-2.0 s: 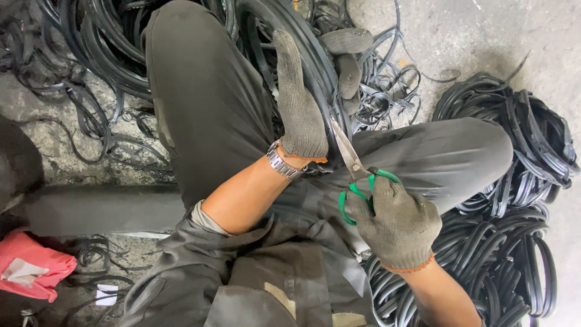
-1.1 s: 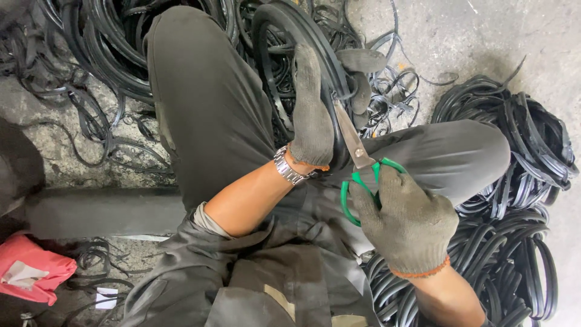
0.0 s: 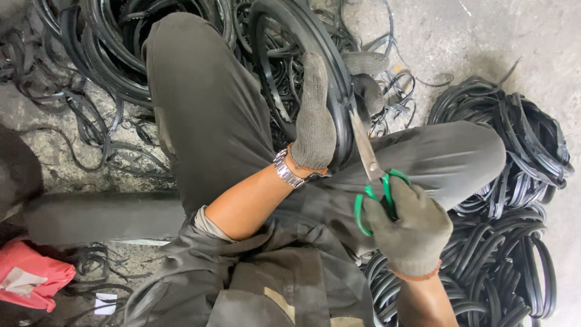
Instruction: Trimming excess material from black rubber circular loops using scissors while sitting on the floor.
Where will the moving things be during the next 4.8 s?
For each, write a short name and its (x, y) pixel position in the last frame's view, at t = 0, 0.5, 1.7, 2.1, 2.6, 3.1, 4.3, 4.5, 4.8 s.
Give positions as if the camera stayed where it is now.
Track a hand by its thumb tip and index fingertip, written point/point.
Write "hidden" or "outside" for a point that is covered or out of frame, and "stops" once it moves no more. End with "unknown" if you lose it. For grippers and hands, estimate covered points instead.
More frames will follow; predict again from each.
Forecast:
green-handled scissors: (373, 169) (365, 170) (367, 160) (443, 137) (409, 169) (361, 189) (359, 182) stops
black rubber ring: (305, 82) (307, 83) (305, 80) (353, 86) (391, 96) (355, 88) (363, 88) (355, 86) (352, 86)
left hand: (322, 77)/(356, 75) (322, 87)/(329, 65) (321, 79)/(360, 74) (383, 133)/(393, 144) (405, 89)/(396, 89) (346, 60)/(354, 44) (362, 51)/(377, 39) (349, 54)/(366, 49) (339, 63)/(356, 52)
right hand: (370, 197)/(389, 182) (358, 200)/(382, 182) (359, 192)/(388, 172) (422, 159)/(431, 153) (403, 192)/(410, 178) (355, 211)/(369, 197) (352, 207)/(370, 190) stops

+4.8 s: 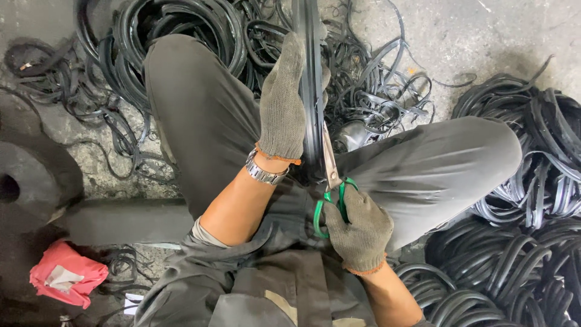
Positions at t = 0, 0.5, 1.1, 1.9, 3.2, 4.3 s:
green-handled scissors: (332, 176) (365, 143) (339, 178) (369, 140) (341, 170) (338, 179)
black rubber ring: (309, 82) (330, 81) (321, 80) (344, 81) (324, 82) (321, 84)
left hand: (288, 61)/(310, 49) (323, 69)/(330, 51) (314, 59)/(324, 43) (350, 81)/(349, 62) (316, 59)/(325, 47) (307, 62)/(319, 44)
right hand: (326, 203)/(342, 189) (354, 169)/(364, 156) (336, 201)/(344, 187) (361, 166)/(370, 156) (333, 196)/(344, 185) (334, 205)/(345, 189)

